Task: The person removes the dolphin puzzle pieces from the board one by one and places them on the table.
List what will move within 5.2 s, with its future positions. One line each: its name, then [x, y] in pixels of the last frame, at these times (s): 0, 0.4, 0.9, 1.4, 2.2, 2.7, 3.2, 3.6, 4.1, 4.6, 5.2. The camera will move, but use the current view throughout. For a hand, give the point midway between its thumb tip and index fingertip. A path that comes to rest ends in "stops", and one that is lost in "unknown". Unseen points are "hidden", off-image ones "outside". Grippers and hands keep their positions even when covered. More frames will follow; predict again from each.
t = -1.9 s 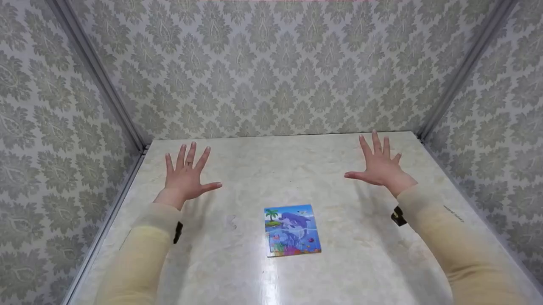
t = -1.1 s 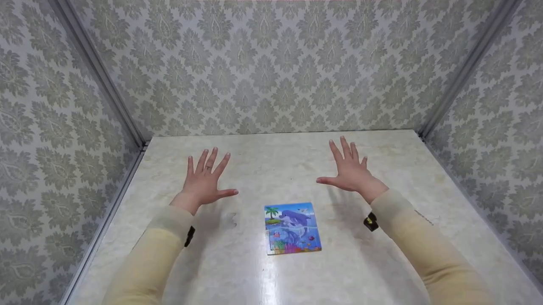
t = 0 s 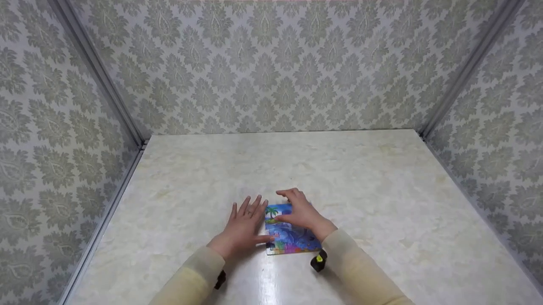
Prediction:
palm tree puzzle piece: [273, 213] [273, 213] [273, 212] [274, 212] [274, 211] [318, 186] [333, 186] stops
right hand: [271, 202] [270, 212] [270, 215] [270, 214] [270, 207] [312, 184] [328, 184] [329, 184] [329, 178] [310, 183] [288, 203]

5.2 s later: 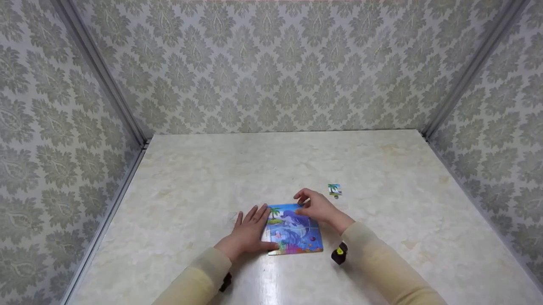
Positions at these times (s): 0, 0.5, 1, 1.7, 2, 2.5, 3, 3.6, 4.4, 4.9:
dolphin head puzzle piece: [290, 212] [290, 212] [291, 212] [292, 213] [300, 202] [333, 187] [358, 185] [358, 189] stops
right hand: [290, 204] [286, 213] [287, 211] [288, 214] [294, 200] [329, 184] [354, 181] [355, 185] [352, 178] [327, 184]

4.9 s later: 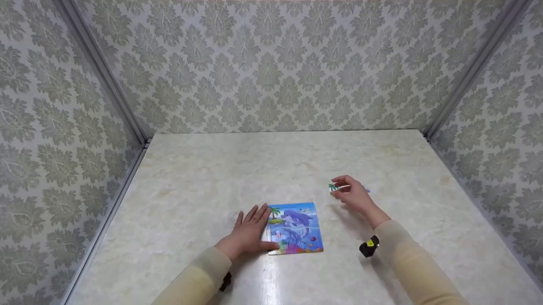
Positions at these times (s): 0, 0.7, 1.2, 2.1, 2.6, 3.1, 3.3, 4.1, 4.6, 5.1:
sky and dolphin back corner puzzle piece: [306, 210] [306, 210] [306, 211] [315, 202] [348, 187] [376, 182] [381, 185] [381, 190] hidden hidden
right hand: [328, 184] [300, 208] [300, 211] [312, 200] [345, 185] [371, 181] [376, 183] [379, 184] [367, 173] [342, 171]

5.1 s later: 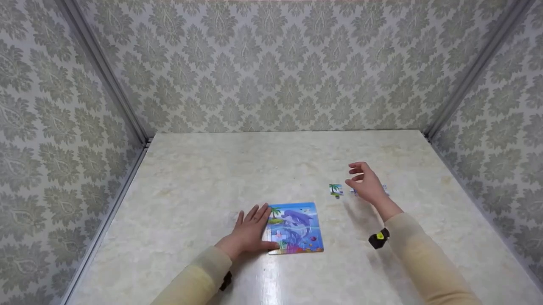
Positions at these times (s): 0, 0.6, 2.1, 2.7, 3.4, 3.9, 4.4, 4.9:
shore and water puzzle piece: [278, 229] [278, 229] [277, 229] [279, 228] [292, 218] [328, 206] [342, 209] [342, 210]
right hand: [342, 171] [306, 188] [276, 225] [275, 224] [289, 211] [322, 202] [336, 204] [338, 205]

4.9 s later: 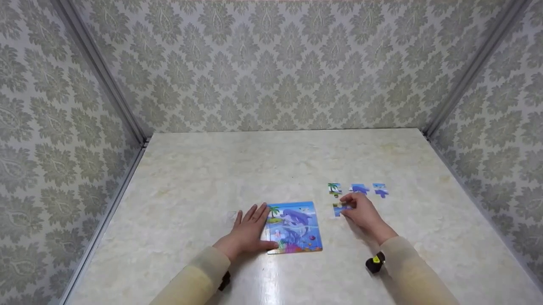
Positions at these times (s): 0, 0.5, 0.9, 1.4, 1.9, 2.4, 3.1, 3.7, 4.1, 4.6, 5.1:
purple dolphin body puzzle piece: [293, 226] [293, 226] [293, 226] [293, 226] [293, 226] [291, 226] [290, 224] [321, 211] [340, 206] [368, 203] [367, 208]
right hand: [337, 204] [334, 197] [322, 199] [302, 209] [290, 218] [285, 223] [282, 222] [307, 209] [334, 201] [362, 197] [360, 202]

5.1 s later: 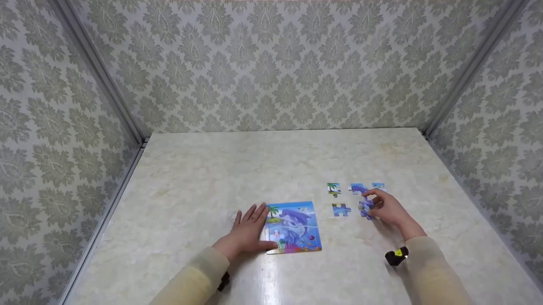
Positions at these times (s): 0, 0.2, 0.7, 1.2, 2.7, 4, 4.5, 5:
blue dolphin tail puzzle piece: [308, 225] [308, 225] [308, 225] [308, 225] [309, 224] [324, 215] [354, 206] [385, 203]
right hand: [359, 202] [359, 203] [359, 204] [352, 193] [302, 223] [317, 215] [349, 203] [380, 198]

